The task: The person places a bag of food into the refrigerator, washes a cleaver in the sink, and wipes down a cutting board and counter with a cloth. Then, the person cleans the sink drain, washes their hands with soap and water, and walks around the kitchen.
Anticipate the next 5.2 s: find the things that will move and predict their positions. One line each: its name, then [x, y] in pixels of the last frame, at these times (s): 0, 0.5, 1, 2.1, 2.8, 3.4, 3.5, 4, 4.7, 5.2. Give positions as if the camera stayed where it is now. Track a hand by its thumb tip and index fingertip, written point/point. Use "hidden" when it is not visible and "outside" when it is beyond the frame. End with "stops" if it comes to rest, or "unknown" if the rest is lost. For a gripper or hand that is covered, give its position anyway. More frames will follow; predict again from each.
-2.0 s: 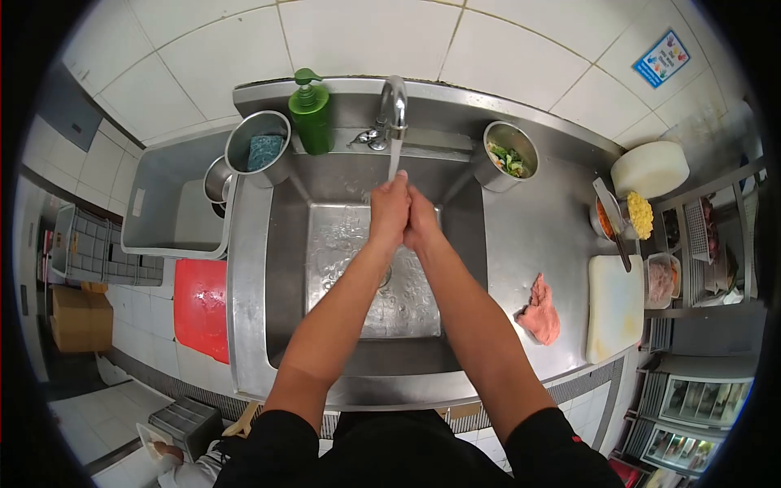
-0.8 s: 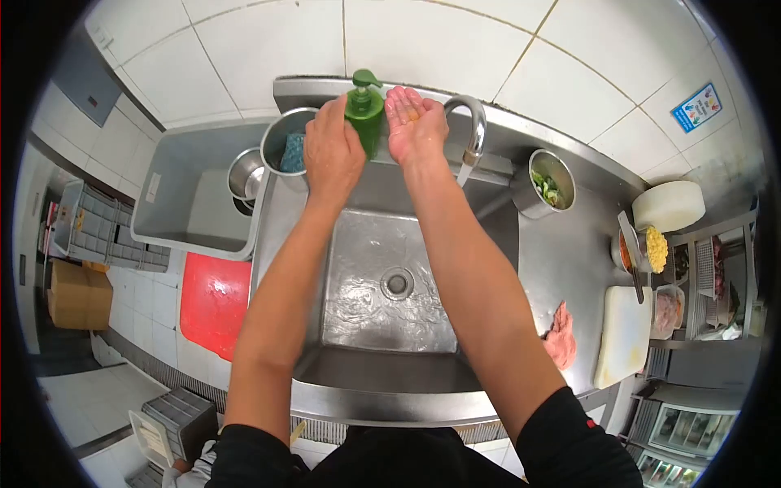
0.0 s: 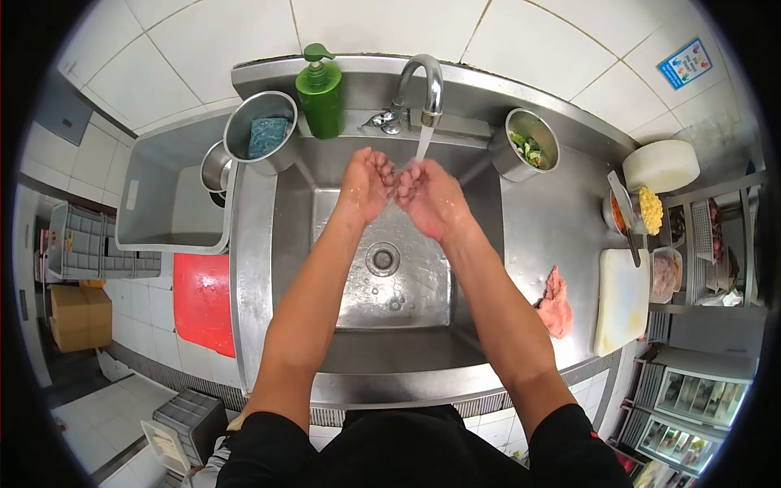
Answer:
left hand: [371, 145]/[382, 158] [402, 160]/[408, 158] [395, 135]/[409, 140] [391, 180]/[393, 164] [378, 134]/[386, 143] [384, 267]/[376, 273] [366, 285]/[363, 289] [368, 289]/[370, 292] [297, 301]/[303, 309] [351, 201]/[356, 210]
right hand: [418, 158]/[414, 169] [423, 144]/[431, 158] [402, 137]/[394, 148] [379, 159]/[377, 173] [392, 146]/[386, 155] [433, 275]/[432, 281] [451, 298]/[449, 303] [473, 308]/[468, 310] [496, 305]/[495, 306] [552, 301]/[561, 289]

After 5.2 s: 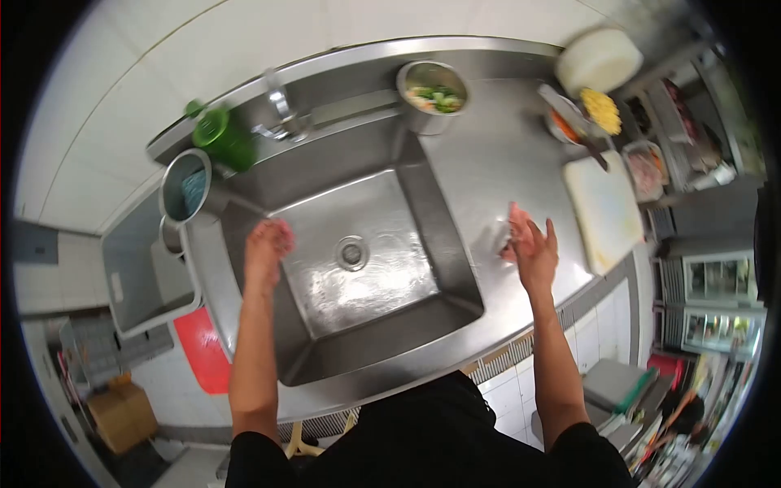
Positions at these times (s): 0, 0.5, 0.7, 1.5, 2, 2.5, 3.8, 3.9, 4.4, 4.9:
pink cloth: [519, 234] [535, 267] [543, 259] [568, 267] [568, 267] [565, 271] [648, 256] [651, 252] [624, 229] hidden
cleaver with dark handle: [574, 122] [574, 122] [574, 122] [574, 122] [612, 189] [617, 203] [617, 203] [617, 203] [617, 203] hidden
left hand: [276, 220]/[283, 226] [508, 280]/[510, 261] [540, 278]/[546, 250] [614, 174]/[606, 177] [637, 219]/[633, 217] [608, 254]/[604, 243] [666, 253]/[662, 250] [669, 249]/[665, 244] [661, 225]/[648, 229] [636, 263]/[634, 254]
right hand: [514, 240]/[520, 224] [559, 303]/[570, 287] [551, 361]/[549, 360] [583, 380]/[578, 379] [609, 364]/[605, 365] [619, 337]/[614, 337] [648, 322]/[644, 323] [653, 316]/[649, 317] [646, 320]/[641, 321] [660, 324]/[659, 324]

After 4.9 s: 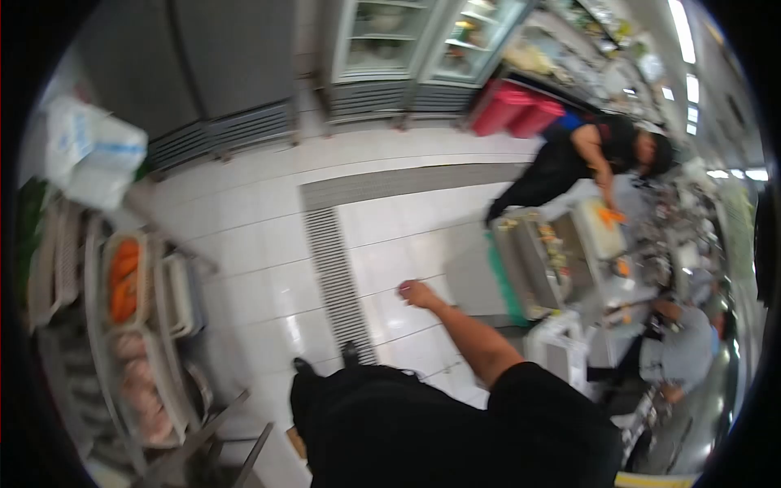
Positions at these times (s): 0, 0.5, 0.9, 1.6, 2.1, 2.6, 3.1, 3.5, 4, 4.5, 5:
pink cloth: hidden hidden hidden [273, 250] [332, 152] [455, 67] [473, 57] [522, 81] [553, 108] [571, 119] [615, 166]
left hand: [262, 485]/[252, 487] [268, 442]/[261, 442] [265, 400]/[262, 399] [295, 231]/[294, 234] [347, 120]/[348, 123] [447, 40]/[450, 46] [487, 48]/[486, 53] [533, 68]/[534, 73] [559, 87]/[557, 88] [583, 105]/[582, 104] [617, 137]/[618, 141]
right hand: [398, 291]/[398, 288] [415, 334]/[418, 334] [407, 339]/[409, 339] [453, 255]/[452, 259] [468, 184]/[466, 190] [466, 187]/[463, 192] [506, 123]/[503, 126] [522, 105]/[520, 108] [567, 99]/[562, 97] [582, 121]/[579, 123] [629, 152]/[627, 151]

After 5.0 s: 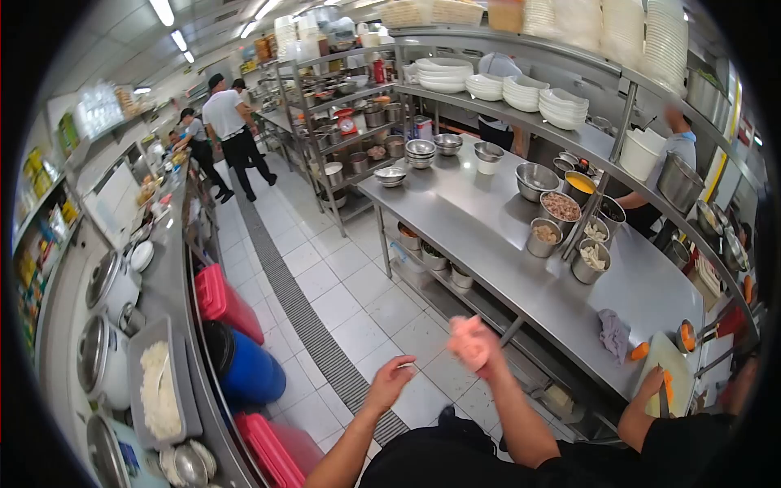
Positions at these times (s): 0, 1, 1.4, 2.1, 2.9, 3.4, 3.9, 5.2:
pink cloth: [470, 342] [499, 245] [499, 245] [499, 245] [499, 245] hidden hidden hidden
left hand: [411, 369]/[412, 359] [326, 350]/[331, 354] [267, 248]/[269, 251] [273, 248]/[275, 253] [269, 192]/[270, 194] [300, 196]/[301, 201] [304, 188]/[303, 191] [298, 186]/[298, 190]
right hand: [471, 323]/[456, 324] [353, 217]/[354, 218] [376, 258]/[379, 264] [325, 180]/[327, 185] [362, 80]/[365, 82] [366, 73]/[368, 74] [368, 75]/[373, 74] [382, 194]/[382, 197]

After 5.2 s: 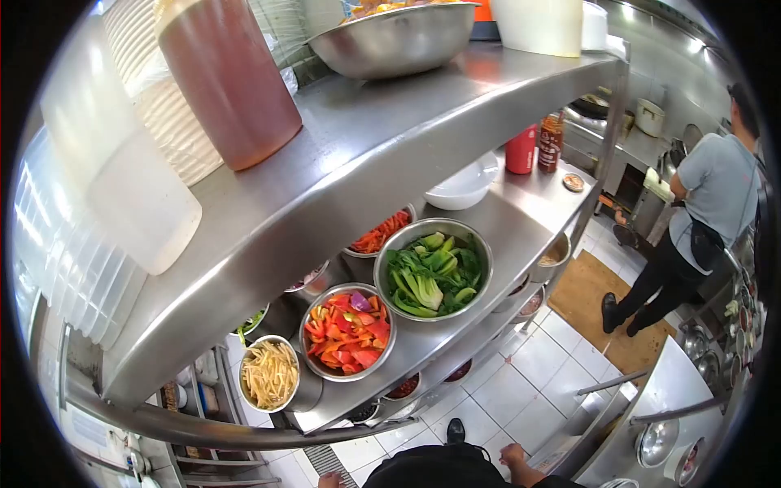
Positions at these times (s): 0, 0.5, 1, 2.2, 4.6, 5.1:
left hand: [337, 471]/[340, 471] outside outside [255, 446]/[260, 453] unknown
right hand: [499, 446]/[498, 449] [477, 403]/[475, 406] [443, 472]/[446, 469] [297, 357]/[297, 359] unknown

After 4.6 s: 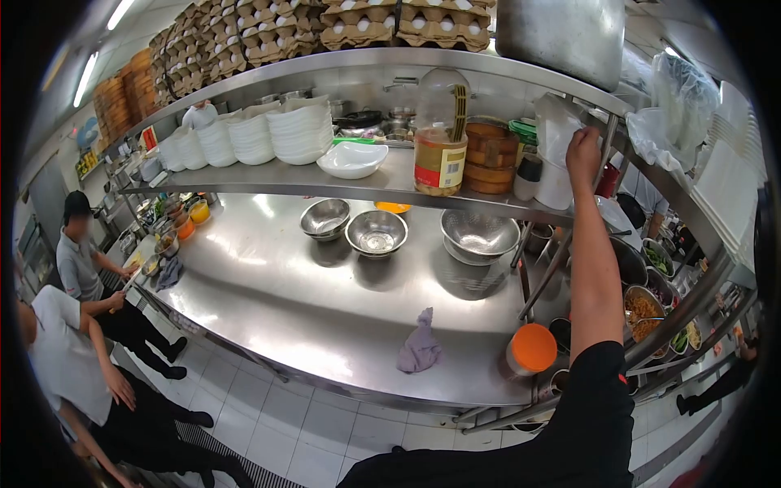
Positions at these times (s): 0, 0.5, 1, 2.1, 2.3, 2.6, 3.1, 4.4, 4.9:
thin translucent plastic bag: hidden hidden hidden [560, 142] [561, 148] [557, 187] [575, 149] [541, 288] hidden

